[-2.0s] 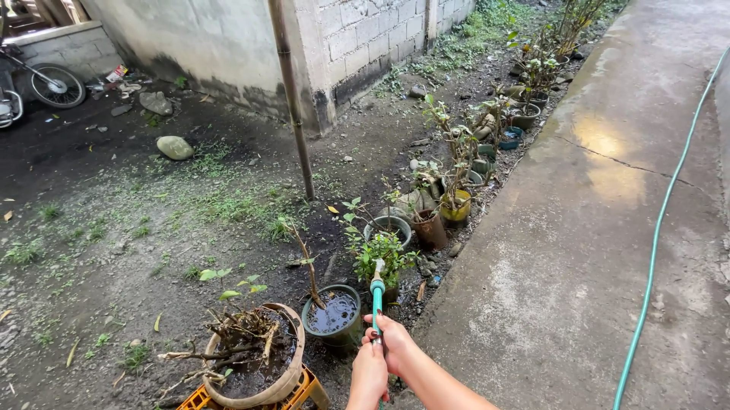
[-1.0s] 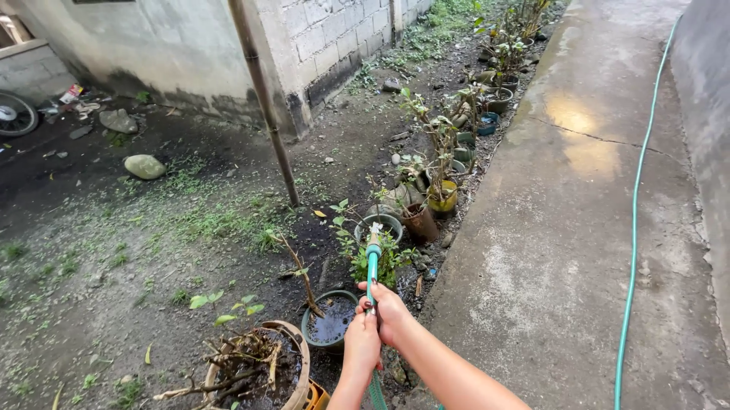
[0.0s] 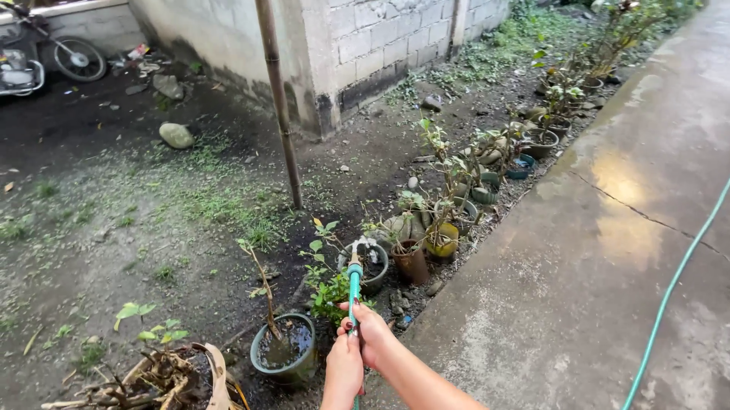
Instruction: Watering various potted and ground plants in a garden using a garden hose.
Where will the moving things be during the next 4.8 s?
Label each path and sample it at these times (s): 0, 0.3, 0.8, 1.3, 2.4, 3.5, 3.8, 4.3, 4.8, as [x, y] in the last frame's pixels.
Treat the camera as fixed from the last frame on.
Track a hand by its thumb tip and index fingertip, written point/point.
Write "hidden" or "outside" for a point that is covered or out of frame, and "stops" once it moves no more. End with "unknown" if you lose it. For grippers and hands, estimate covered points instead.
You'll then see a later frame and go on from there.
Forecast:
green garden hose with nozzle: [355, 287] [358, 278] [349, 278] [328, 260] [339, 277] [354, 234] [351, 222] [370, 237] [388, 239]
left hand: [351, 331]/[362, 344] [356, 323]/[366, 334] [345, 315]/[354, 329] [326, 299]/[338, 314] [334, 307]/[342, 321] [345, 270]/[350, 280] [343, 261]/[349, 274] [355, 271]/[360, 284] [370, 268]/[375, 283]
right hand: [355, 305]/[341, 308] [357, 295]/[345, 299] [349, 292]/[334, 296] [329, 276]/[316, 280] [339, 289]/[325, 293] [352, 251]/[338, 251] [350, 239]/[336, 239] [365, 252]/[353, 251] [381, 253]/[370, 251]

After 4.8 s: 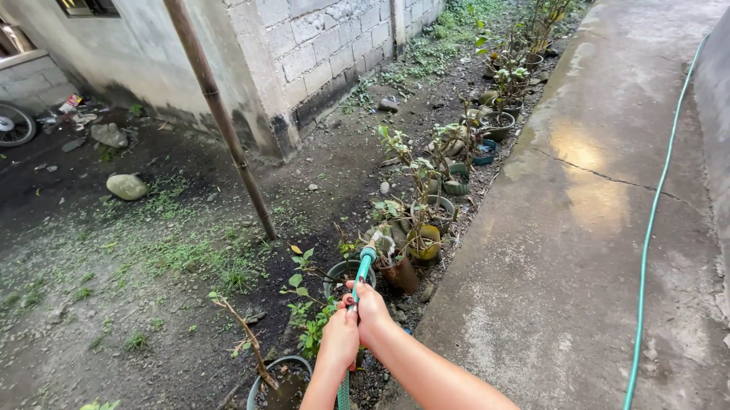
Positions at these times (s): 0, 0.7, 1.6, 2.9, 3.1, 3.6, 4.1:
green garden hose with nozzle: [364, 269] [361, 262] [352, 253] [440, 229] [447, 226] [464, 229] [456, 223]
left hand: [350, 308]/[359, 322] [353, 302]/[360, 312] [346, 299]/[353, 307] [435, 269]/[433, 276] [446, 265]/[441, 272] [468, 259]/[466, 271] [458, 251]/[454, 262]
right hand: [360, 284]/[347, 285] [360, 277]/[346, 279] [352, 272]/[338, 273] [441, 242]/[431, 244] [452, 238]/[442, 239] [469, 240]/[459, 242] [467, 228]/[457, 230]

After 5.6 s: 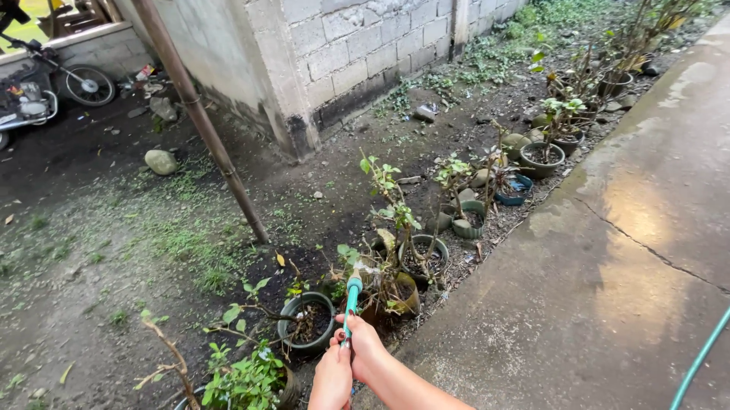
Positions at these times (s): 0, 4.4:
green garden hose with nozzle: [352, 298] [519, 206]
left hand: [342, 344]/[350, 350] [548, 239]/[552, 245]
right hand: [351, 318]/[337, 320] [536, 219]/[528, 225]

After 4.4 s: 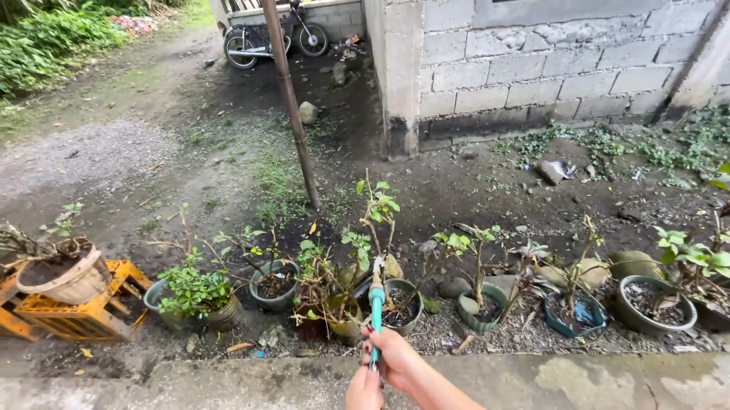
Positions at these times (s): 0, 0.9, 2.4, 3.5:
green garden hose with nozzle: [376, 311] [348, 238] [366, 293] [352, 348]
left hand: [374, 364]/[384, 376] [342, 288]/[355, 278] [357, 330]/[369, 328] [342, 386]/[347, 382]
right hand: [368, 334]/[360, 333] [338, 264]/[326, 263] [360, 319]/[347, 317] [350, 372]/[336, 372]

